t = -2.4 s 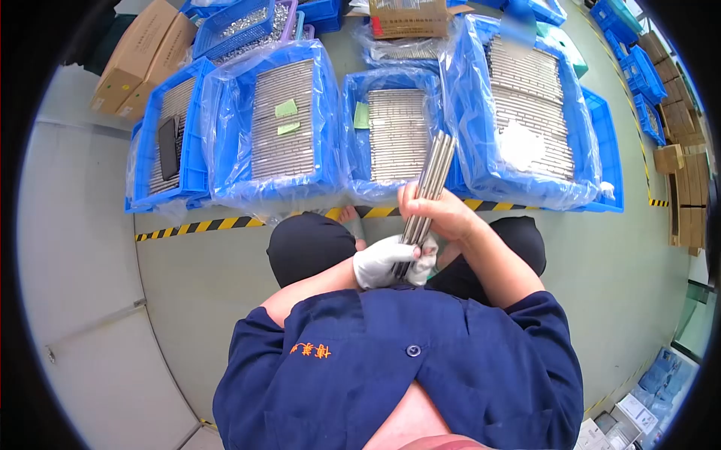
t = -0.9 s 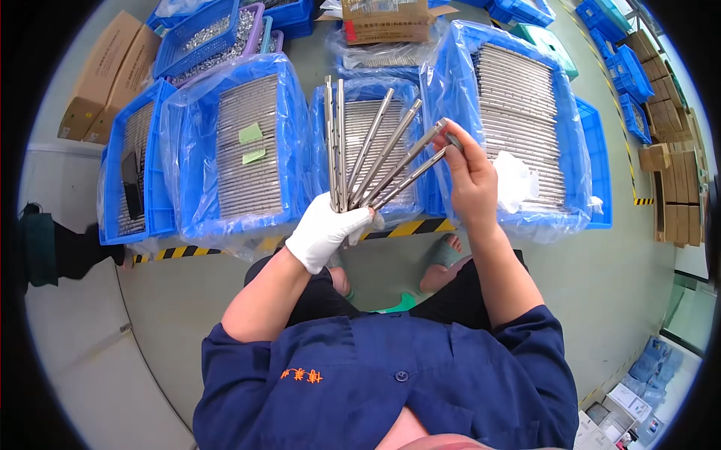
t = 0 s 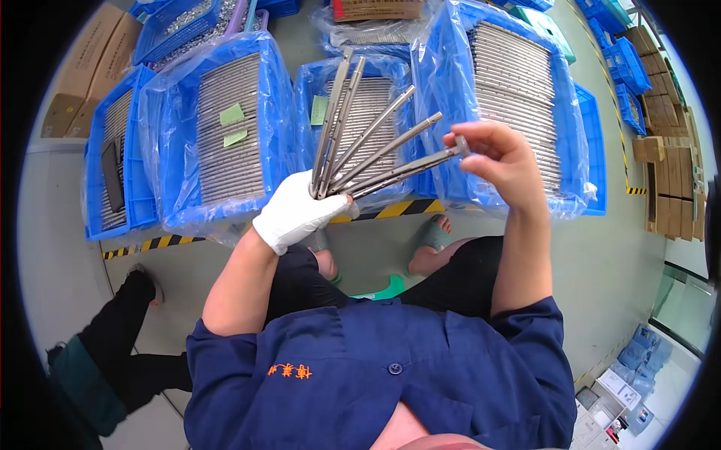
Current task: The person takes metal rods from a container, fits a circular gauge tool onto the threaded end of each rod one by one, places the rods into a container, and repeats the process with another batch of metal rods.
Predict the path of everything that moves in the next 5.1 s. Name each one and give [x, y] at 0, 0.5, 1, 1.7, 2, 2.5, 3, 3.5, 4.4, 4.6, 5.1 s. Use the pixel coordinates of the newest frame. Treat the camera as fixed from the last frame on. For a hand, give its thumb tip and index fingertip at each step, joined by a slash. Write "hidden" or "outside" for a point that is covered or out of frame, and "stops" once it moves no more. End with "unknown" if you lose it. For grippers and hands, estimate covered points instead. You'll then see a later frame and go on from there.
bunch of metal rods: [367, 144] [378, 153] [384, 163] [400, 197] [421, 237] [419, 235] [426, 246] [406, 209] [447, 170] [444, 167] [354, 111]
circular metal ring gauge: [462, 147] [463, 137] [485, 130] [497, 127] [468, 145] [458, 157] [482, 168] [527, 121] hidden hidden hidden
left hand: [347, 202]/[349, 204] [351, 208]/[352, 209] [356, 219]/[358, 219] [373, 235]/[377, 225] [390, 265]/[398, 261] [392, 267]/[400, 257] [401, 273]/[406, 264] [383, 262]/[397, 245] [355, 164]/[387, 160] [407, 197]/[429, 205] [354, 179]/[358, 189]
right hand: [458, 165]/[451, 131] [462, 148]/[451, 119] [482, 140]/[471, 116] [496, 131]/[486, 111] [475, 153]/[453, 131] [462, 170]/[450, 147] [485, 185]/[473, 151] [518, 126]/[517, 108] [419, 168]/[419, 172] [408, 174]/[407, 178] [399, 180]/[382, 155]

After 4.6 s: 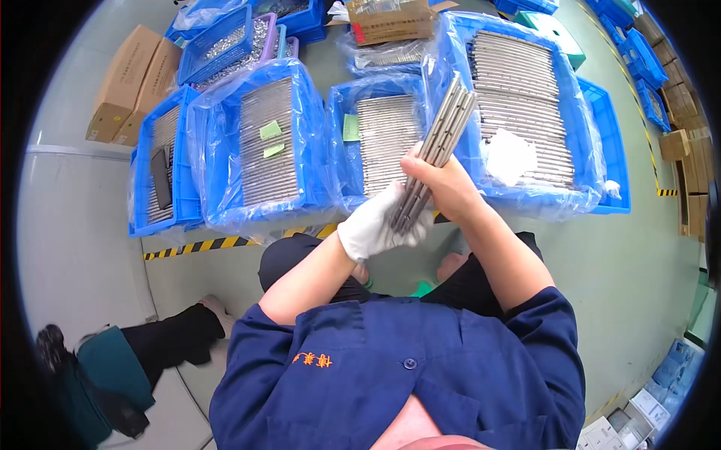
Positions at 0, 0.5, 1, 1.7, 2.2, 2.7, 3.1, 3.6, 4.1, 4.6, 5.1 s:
bunch of metal rods: [435, 155] [359, 116] [368, 141] [372, 145] [380, 160] [385, 166] [394, 170] [392, 170] [405, 190] [403, 199] [408, 204]
circular metal ring gauge: hidden hidden [449, 111] [441, 118] [451, 142] [470, 130] [445, 147] [443, 143] [447, 142] [441, 152] [450, 149]
left hand: [406, 184]/[427, 191] [361, 170]/[367, 180] [361, 181]/[366, 190] [362, 188]/[364, 194] [355, 203]/[357, 205] [359, 209]/[358, 208] [363, 213]/[365, 211] [371, 203]/[378, 195] [377, 216]/[388, 216] [376, 223]/[384, 227] [378, 227]/[378, 235]
right hand: [401, 161]/[404, 166] [408, 176]/[393, 156] [450, 110]/[437, 94] [438, 125]/[433, 103] [452, 151]/[442, 124] [466, 139]/[459, 120] [445, 155]/[437, 136] [441, 151]/[435, 136] [450, 149]/[436, 133] [443, 167]/[434, 145] [451, 158]/[438, 136]

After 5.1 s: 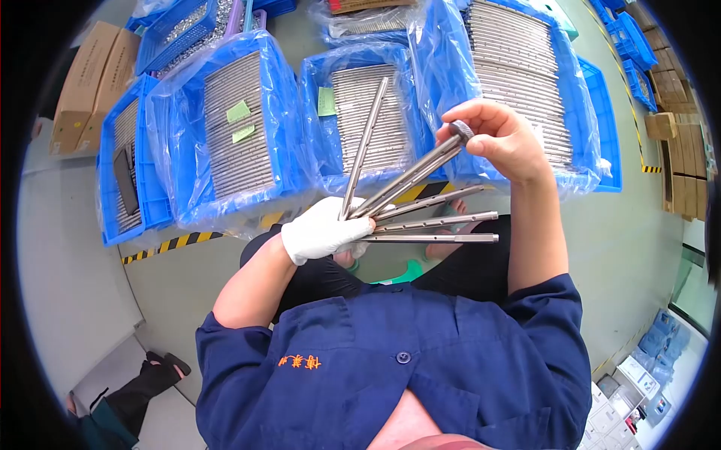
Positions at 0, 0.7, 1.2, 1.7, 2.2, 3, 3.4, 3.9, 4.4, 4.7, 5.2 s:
bunch of metal rods: [407, 193] [418, 212] [420, 236] [357, 127] [364, 128] [374, 138] hidden hidden hidden hidden hidden
circular metal ring gauge: [462, 133] [463, 114] [458, 147] [559, 96] [575, 131] [559, 125] [558, 127] [549, 114] [569, 126] [575, 140] [600, 163]
left hand: [375, 222]/[373, 230] [379, 244]/[379, 245] [384, 260]/[393, 253] [325, 159]/[332, 134] [343, 136]/[346, 129] [377, 151]/[378, 130] [372, 134]/[373, 130] [369, 140]/[366, 127] [345, 98]/[330, 94] [504, 30]/[506, 8] [511, 62]/[510, 49]
right hand: [464, 144]/[446, 117] [467, 122]/[450, 100] [460, 168]/[444, 133] [569, 104]/[552, 76] [585, 140]/[572, 112] [573, 137]/[558, 112] [572, 138]/[558, 113] [552, 116]/[547, 109] [562, 138]/[566, 112] [570, 152]/[572, 127] [596, 173]/[598, 148]

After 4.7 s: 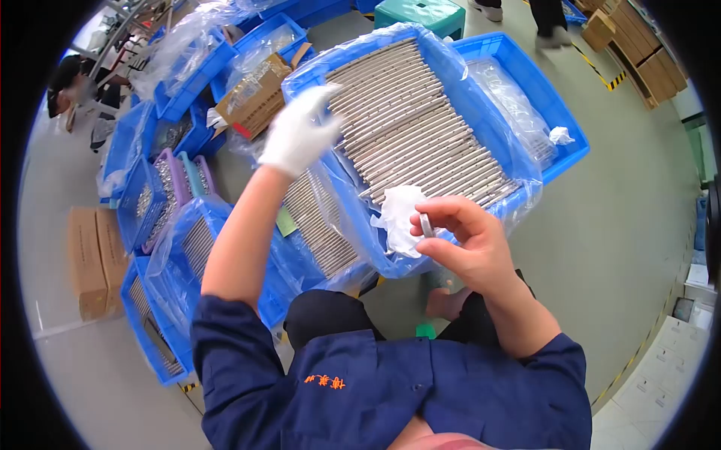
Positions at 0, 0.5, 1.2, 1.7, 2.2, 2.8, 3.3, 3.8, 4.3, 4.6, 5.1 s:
circular metal ring gauge: [426, 225] [475, 227] [476, 213] [480, 220] hidden hidden hidden [287, 261] [286, 273] [306, 278] [307, 301]
bunch of metal rods: hidden [402, 117] [413, 116] [411, 102] [338, 339] [326, 387] [251, 312] [263, 306] [265, 313] [271, 310] [277, 310]
left hand: [336, 118]/[327, 88] [377, 130]/[371, 115] [382, 138]/[377, 132] [382, 117]/[376, 115] [378, 370]/[376, 361] [350, 419]/[363, 408] [269, 340]/[278, 340] [279, 342]/[283, 337] [281, 347]/[285, 345] [283, 350]/[287, 343] [288, 346]/[292, 342]
right hand: [419, 248]/[419, 209] [468, 248]/[465, 209] [469, 230]/[466, 199] [480, 203]/[476, 195] [320, 330]/[299, 303] [309, 385]/[320, 383] [313, 301]/[288, 296] [289, 265]/[273, 244] [291, 285]/[272, 262] [311, 291]/[291, 265] [314, 312]/[294, 290]

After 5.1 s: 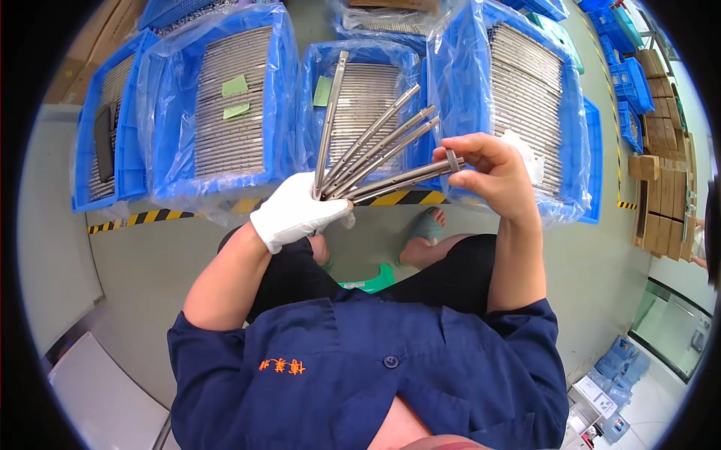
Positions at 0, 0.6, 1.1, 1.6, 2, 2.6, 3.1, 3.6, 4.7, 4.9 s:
circular metal ring gauge: [453, 162] [466, 144] [483, 145] [464, 160] [464, 145] [448, 167] [460, 159] [466, 169] hidden hidden
bunch of metal rods: [366, 152] [389, 170] [386, 179] [391, 186] [396, 194] [396, 200] [405, 222] [405, 228] [377, 232] [383, 237]
left hand: [350, 203]/[349, 203] [362, 219]/[358, 217] [359, 225]/[356, 224] [362, 232]/[358, 230] [361, 236]/[360, 233] [365, 239]/[359, 237] [372, 252]/[369, 241] [366, 253]/[365, 245] [381, 257]/[378, 260] [383, 223]/[399, 256]
right hand: [452, 178]/[445, 142] [470, 153]/[453, 130] [476, 162]/[468, 131] [453, 182]/[447, 150] [464, 157]/[455, 131] [446, 179]/[437, 151] [467, 172]/[442, 142] [475, 183]/[449, 154] [366, 228]/[353, 214] [378, 219]/[389, 213]

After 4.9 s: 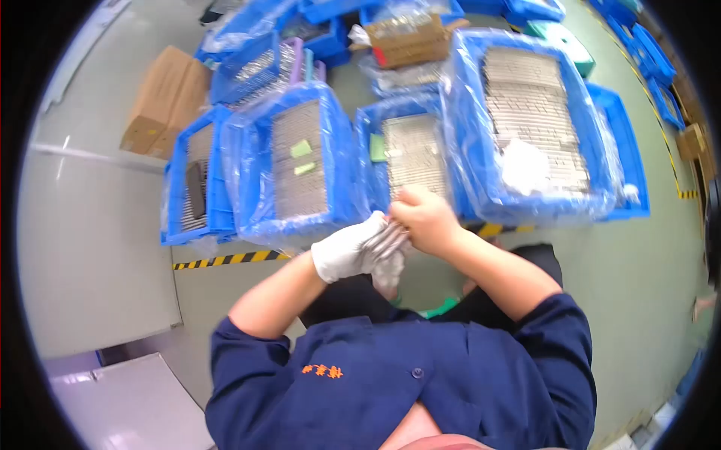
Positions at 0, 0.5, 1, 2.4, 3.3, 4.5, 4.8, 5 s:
bunch of metal rods: [394, 233] [450, 171] [377, 160] [394, 178] [405, 185] [417, 213] stops
left hand: [385, 218]/[405, 245] [421, 193]/[445, 201] [377, 193]/[380, 202] [380, 216]/[380, 217] [383, 224]/[387, 225] [393, 234]/[394, 242] [398, 235]/[401, 242] [398, 237]/[406, 238]
right hand: [394, 223]/[401, 218] [430, 166]/[432, 167] [428, 203]/[405, 194] [457, 174]/[446, 148] [454, 169]/[446, 150] [462, 171]/[453, 155] [461, 169]/[447, 150] [467, 174]/[457, 150]

